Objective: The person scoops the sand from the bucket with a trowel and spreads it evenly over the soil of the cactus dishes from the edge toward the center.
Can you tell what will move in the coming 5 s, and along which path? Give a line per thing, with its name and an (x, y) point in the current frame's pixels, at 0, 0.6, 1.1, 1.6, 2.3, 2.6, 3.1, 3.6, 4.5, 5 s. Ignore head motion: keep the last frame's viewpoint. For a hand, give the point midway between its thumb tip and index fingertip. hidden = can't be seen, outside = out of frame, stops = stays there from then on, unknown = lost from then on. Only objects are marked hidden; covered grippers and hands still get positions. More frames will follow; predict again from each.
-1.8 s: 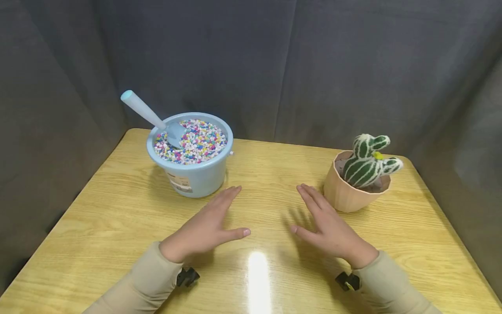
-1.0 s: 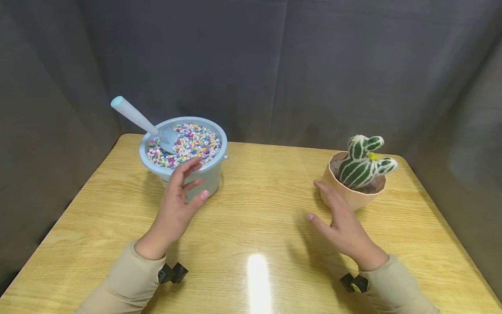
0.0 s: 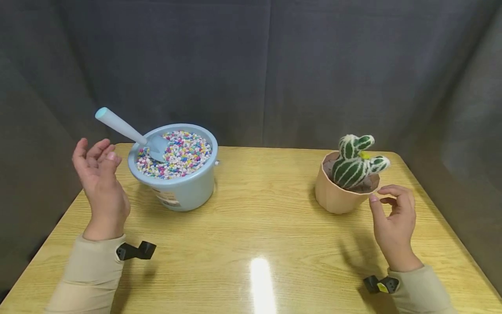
light blue trowel: (136, 136) (136, 136) (136, 136) (135, 137) (132, 139) (130, 140) (127, 143) (129, 147) (121, 144) (135, 142)
left hand: (113, 144) (119, 136) (115, 122) (124, 118) (113, 117) (108, 121) (108, 127) (104, 134) (90, 134) (106, 133)
right hand: (369, 191) (370, 181) (361, 179) stops

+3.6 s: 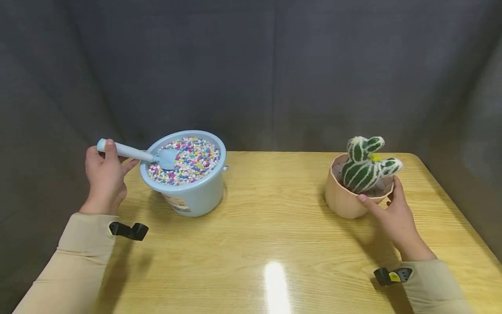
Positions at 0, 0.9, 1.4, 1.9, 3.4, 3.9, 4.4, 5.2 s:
light blue trowel: (141, 154) (134, 152) (146, 149) (175, 148) (244, 149) (261, 154) (274, 157) (292, 156)
left hand: (118, 142) (106, 142) (120, 141) (143, 138) (216, 135) (234, 138) (248, 142) (270, 138)

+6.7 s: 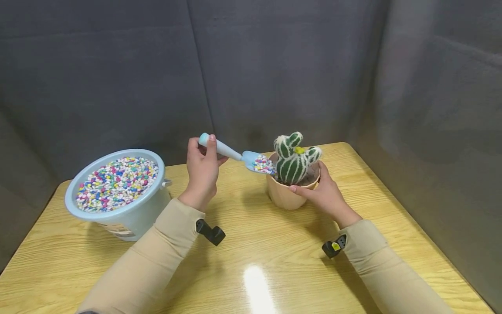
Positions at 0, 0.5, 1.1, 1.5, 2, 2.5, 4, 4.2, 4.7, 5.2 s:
light blue trowel: (236, 156) (235, 155) (236, 154) (236, 154) (236, 154) (238, 155) (237, 154) (237, 154) (237, 153) (226, 152)
left hand: (218, 140) (216, 139) (216, 139) (217, 139) (218, 139) (219, 139) (219, 138) (219, 137) (220, 137) (205, 138)

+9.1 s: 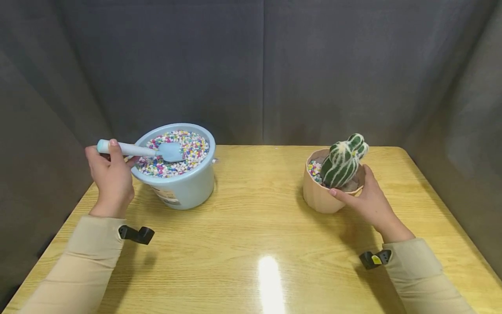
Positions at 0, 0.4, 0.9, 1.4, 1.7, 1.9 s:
light blue trowel: (147, 152) (151, 152) (150, 151) (142, 147) (151, 145) (161, 143)
left hand: (121, 141) (123, 140) (119, 143) (108, 143) (116, 141) (125, 139)

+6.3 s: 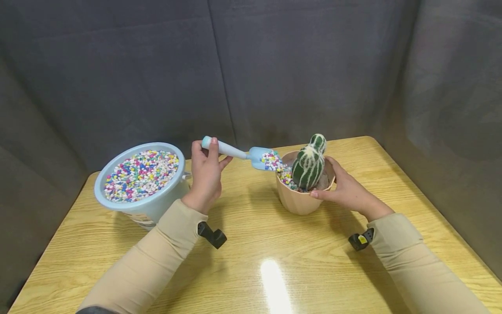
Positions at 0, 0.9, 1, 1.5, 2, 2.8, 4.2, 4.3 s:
left hand: (219, 141) (222, 141) (223, 141) (226, 141) (225, 141) (225, 139) (231, 132) (232, 132)

